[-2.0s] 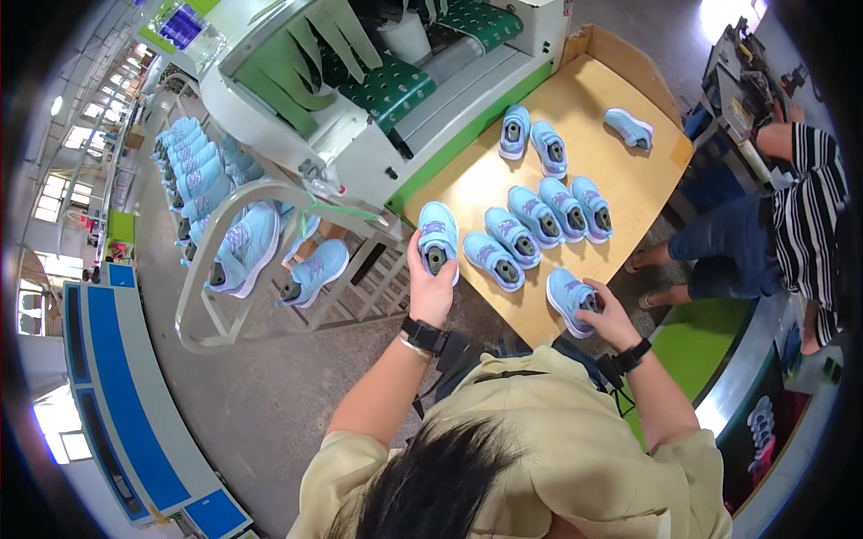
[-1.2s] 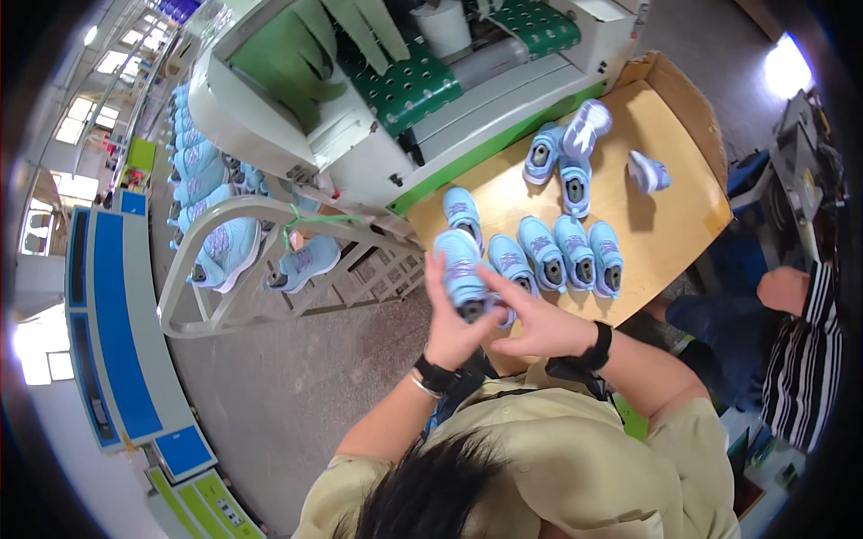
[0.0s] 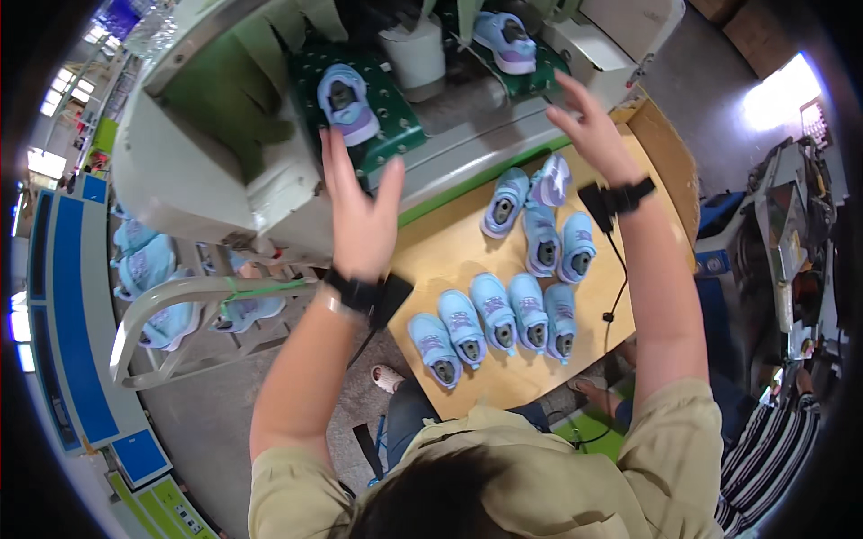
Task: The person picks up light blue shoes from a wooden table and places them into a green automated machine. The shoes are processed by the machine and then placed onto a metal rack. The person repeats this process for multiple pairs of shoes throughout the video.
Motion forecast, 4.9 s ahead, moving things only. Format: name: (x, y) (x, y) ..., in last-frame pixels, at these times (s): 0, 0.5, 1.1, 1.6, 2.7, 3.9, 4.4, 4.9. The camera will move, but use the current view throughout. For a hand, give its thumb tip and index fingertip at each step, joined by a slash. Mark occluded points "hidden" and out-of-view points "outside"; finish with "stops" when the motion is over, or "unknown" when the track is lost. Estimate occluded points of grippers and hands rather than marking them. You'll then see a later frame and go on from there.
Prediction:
light blue shoe: (577, 247) (587, 251) (478, 256) (352, 124) (315, 75) (315, 75) (315, 75) hidden
light blue shoe: (560, 321) (560, 321) (559, 316) (557, 90) (495, 34) (495, 34) hidden hidden
light blue shoe: hidden hidden hidden hidden (600, 184) (351, 122) (323, 69) (323, 69)
light blue shoe: (550, 179) (550, 179) (550, 179) (550, 179) (550, 179) (556, 70) (506, 42) (506, 42)
light blue shoe: (541, 240) (541, 240) (541, 240) (541, 240) (541, 240) (541, 240) (569, 202) (570, 289)
left hand: (393, 171)/(331, 136) (438, 352)/(420, 315) (453, 268)/(441, 218) (334, 119)/(347, 114) (434, 302)/(420, 258) (373, 115)/(330, 103) (387, 335)/(378, 306) (442, 358)/(434, 328)
right hand: (545, 116)/(554, 79) (577, 270)/(597, 242) (553, 341)/(573, 310) (576, 122)/(591, 86) (611, 191)/(619, 187) (567, 103)/(593, 63) (550, 227)/(568, 187) (563, 319)/(582, 285)

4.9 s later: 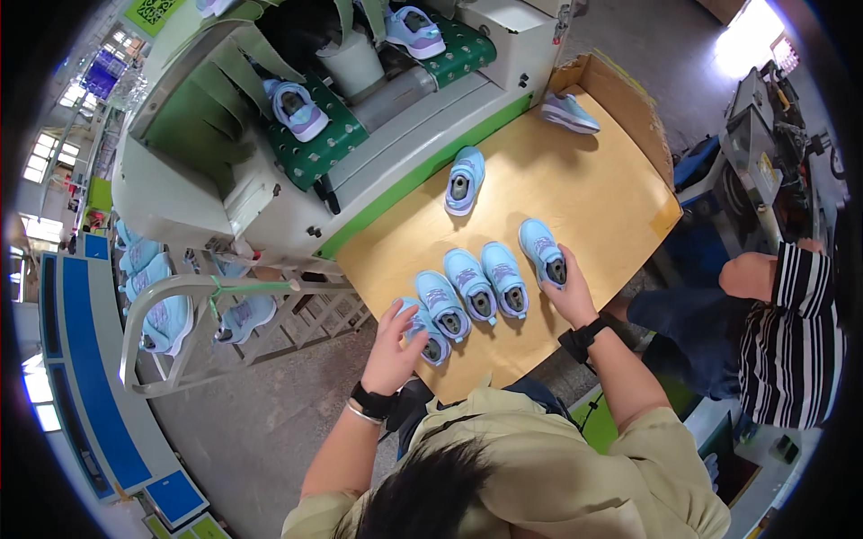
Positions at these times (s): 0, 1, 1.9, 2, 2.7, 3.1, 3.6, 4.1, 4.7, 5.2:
light blue shoe: (542, 252) (537, 272) (546, 232) (549, 213) (403, 29) (403, 29) hidden hidden hidden hidden
light blue shoe: (570, 113) (586, 159) (299, 119) (305, 124) (302, 99) (302, 99) hidden hidden hidden hidden
left hand: (424, 337)/(414, 311) (390, 344)/(380, 323) (333, 133)/(279, 129) (339, 139)/(281, 134) (403, 417)/(387, 399) (364, 428)/(360, 425) (355, 488)/(359, 490) (327, 471)/(329, 470) (187, 341)/(188, 332) (136, 281)/(130, 274)
right hand: (545, 284)/(558, 247) (577, 149)/(604, 142) (543, 249)/(563, 219) (547, 233)/(569, 206) (422, 180)/(401, 155) (386, 423)/(372, 406) (270, 461)/(263, 449) (237, 442)/(234, 435) (191, 369)/(192, 360) (119, 302)/(118, 288)

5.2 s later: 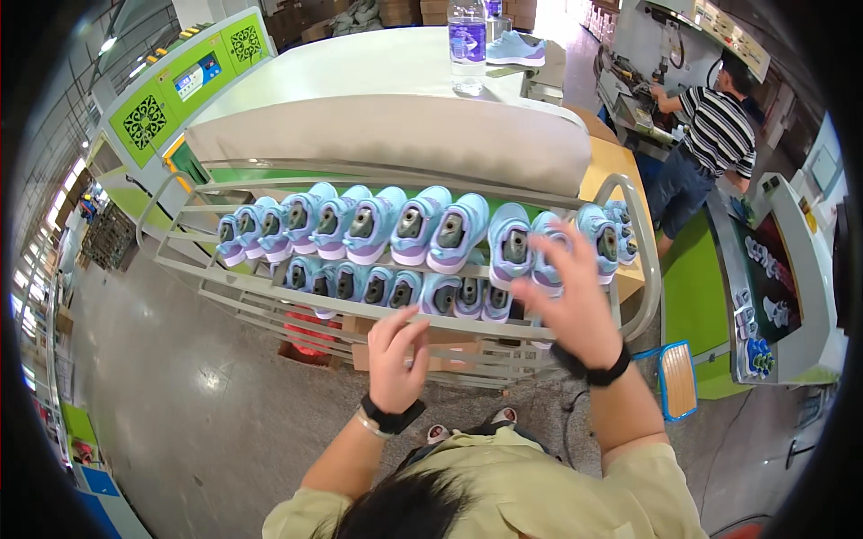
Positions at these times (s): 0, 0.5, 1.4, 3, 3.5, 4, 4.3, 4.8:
pair of light blue shoes: (526, 248) (527, 246) (708, 206) (513, 110) hidden hidden hidden hidden
light blue shoe: (458, 232) (460, 224) (486, 219) (443, 243) (479, 173) (678, 93) (675, 81) (606, 76)
light blue shoe: (419, 225) (425, 214) (422, 214) (403, 232) (414, 174) (631, 74) (580, 123) (625, 137)
left hand: (422, 340)/(425, 321) (478, 252)/(442, 203) (452, 261)/(421, 215) (455, 272)/(409, 241) (492, 207)/(431, 192) (662, 138)/(642, 92) (603, 126)/(577, 119) (655, 156)/(637, 139)
right hand: (514, 291)/(536, 242) (513, 253)/(543, 237) (721, 227)/(720, 212) (516, 116)/(504, 98) (614, 117)/(608, 107) (673, 115)/(645, 99) (625, 116)/(600, 111) (538, 106)/(526, 102)

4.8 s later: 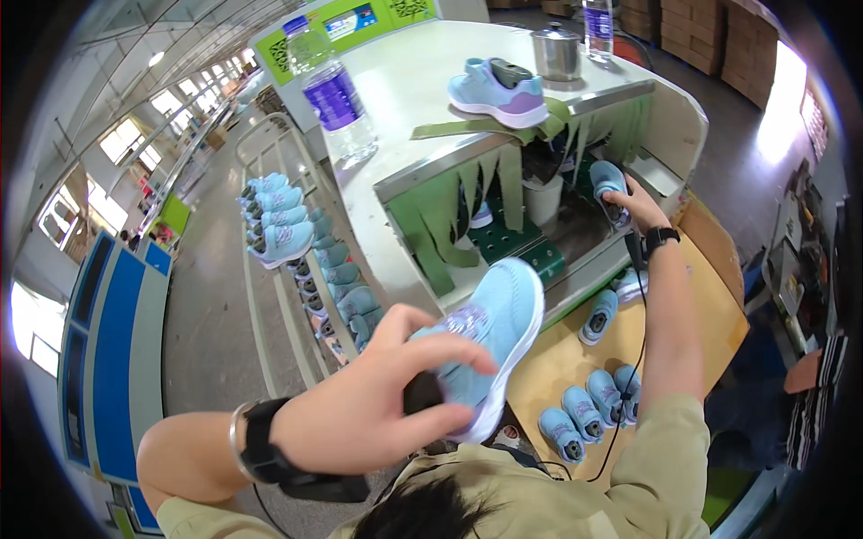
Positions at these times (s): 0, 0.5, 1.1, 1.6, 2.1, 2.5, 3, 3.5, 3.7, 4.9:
light blue shoe: (610, 191) (464, 245) (464, 245) (464, 245) hidden hidden hidden hidden hidden hidden
light blue shoe: (479, 344) (260, 384) (550, 266) (520, 218) hidden hidden hidden hidden hidden hidden
light blue shoe: (282, 243) (282, 243) (282, 243) (282, 243) (282, 243) (282, 243) (282, 243) (311, 254) (305, 256) outside
light blue shoe: (278, 220) (278, 220) (278, 220) (278, 220) (278, 220) (278, 220) (278, 220) (291, 236) (282, 238) outside
light blue shoe: (274, 202) (274, 202) (274, 202) (274, 202) (274, 202) (274, 202) (287, 211) (292, 217) (288, 216) (272, 436)
light blue shoe: (269, 202) (269, 202) (269, 202) (269, 202) (269, 202) (269, 202) (277, 201) (281, 205) (278, 204) (265, 428)
left hand: (465, 422)/(484, 366) (282, 436)/(260, 374) (426, 452)/(358, 290) (200, 327)/(185, 301) (252, 272)/(241, 247) (275, 214)/(265, 189) (292, 215)/(297, 194) (291, 224)/(299, 205) (287, 221)/(294, 204) (273, 434)/(272, 418)
right hand: (616, 192)/(616, 179) (617, 156)/(611, 142) (559, 325)/(630, 247) (519, 244)/(530, 211) (536, 303)/(548, 273) (419, 472)/(433, 445) (213, 369)/(224, 346) (289, 234)/(326, 229) (289, 237)/(315, 235) outside

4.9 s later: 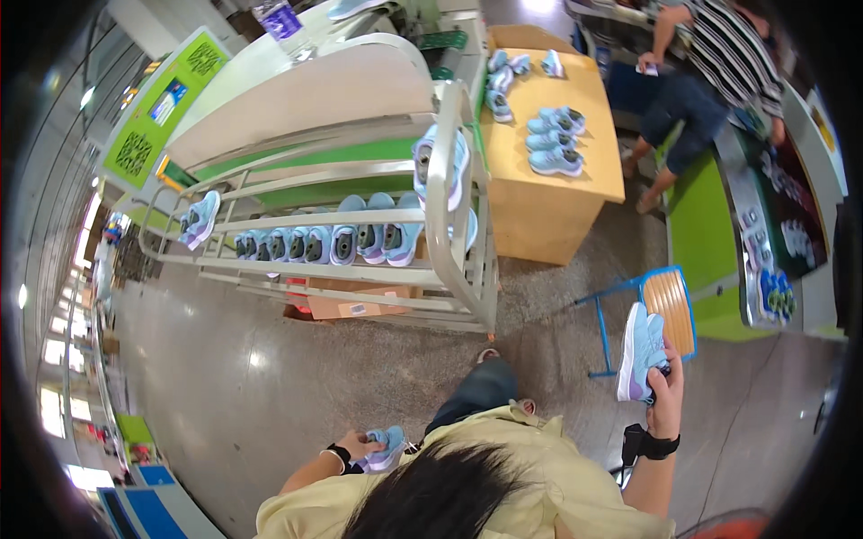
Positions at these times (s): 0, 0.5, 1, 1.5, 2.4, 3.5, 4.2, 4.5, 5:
light blue shoe: (655, 350) (634, 142) (432, 39) (423, 22) outside hidden hidden hidden hidden
light blue shoe: (636, 353) (610, 146) (423, 50) (402, 50) (402, 50) (402, 50) hidden hidden hidden
light blue shoe: (384, 447) (443, 417) hidden hidden (334, 440) (503, 49) (431, 8) (431, 8) hidden
light blue shoe: (371, 451) (432, 428) hidden hidden (404, 509) (510, 102) (470, 96) (422, 49) hidden
left hand: (383, 446)/(366, 443) (444, 429)/(427, 433) (511, 417)/(508, 437) (541, 359)/(543, 378) (445, 508)/(337, 530) (535, 110)/(505, 107) (501, 91)/(465, 109) (532, 137)/(506, 139) (518, 387)/(515, 390)
right hand: (651, 372)/(658, 351) (641, 175)/(644, 154) (444, 65)/(437, 49) (436, 34)/(424, 15) (527, 102)/(449, 49) (516, 65)/(504, 61) (495, 81)/(461, 61) (437, 68)/(424, 41) (440, 59)/(428, 56)

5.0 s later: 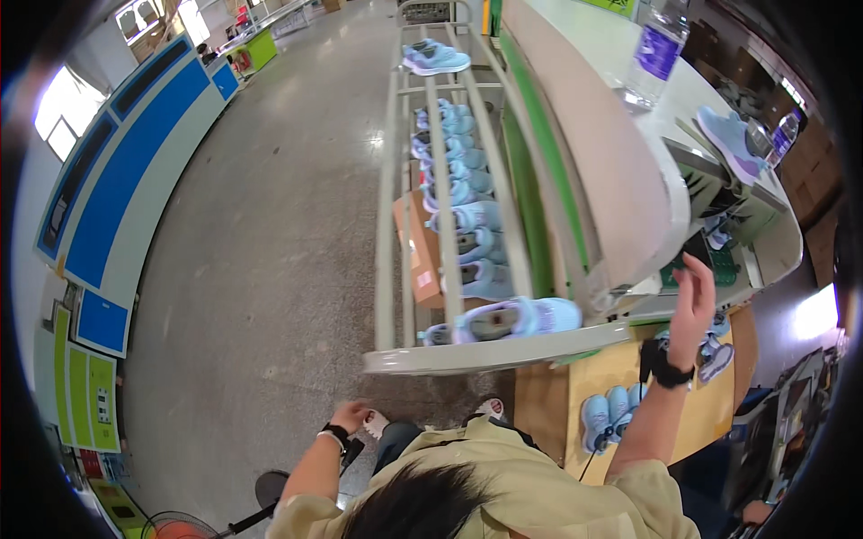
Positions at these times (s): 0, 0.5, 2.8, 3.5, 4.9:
light blue shoe: (438, 61) (438, 61) (311, 397) outside (675, 417)
light blue shoe: (426, 51) (426, 51) (213, 391) (311, 526) (654, 236)
left hand: (360, 414)/(360, 412) (289, 452)/(287, 450) (212, 349)/(209, 360) (318, 526)/(316, 529) (647, 249)/(649, 260)
right hand: (680, 268)/(681, 252) (564, 319)/(558, 306) (201, 387)/(241, 423) outside (674, 436)/(685, 422)

